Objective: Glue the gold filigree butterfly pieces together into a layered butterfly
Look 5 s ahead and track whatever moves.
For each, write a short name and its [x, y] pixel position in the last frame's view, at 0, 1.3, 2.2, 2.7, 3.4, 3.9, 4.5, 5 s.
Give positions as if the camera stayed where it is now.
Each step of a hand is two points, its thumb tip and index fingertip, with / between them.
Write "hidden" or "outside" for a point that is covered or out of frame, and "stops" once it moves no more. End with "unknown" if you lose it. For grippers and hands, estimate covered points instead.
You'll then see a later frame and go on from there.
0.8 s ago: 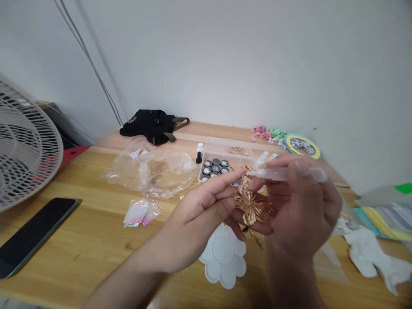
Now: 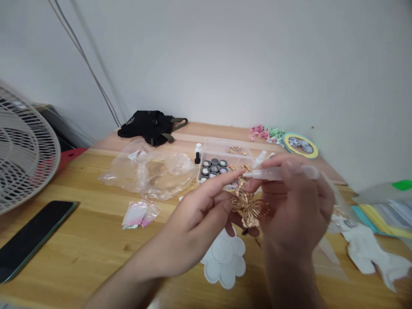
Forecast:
left hand: [232, 199]/[244, 171] [234, 210]/[252, 173] [230, 211]/[254, 171] [230, 213]/[253, 171] [233, 207]/[252, 172] [232, 207]/[251, 172] [231, 205]/[250, 168] [232, 204]/[249, 170]

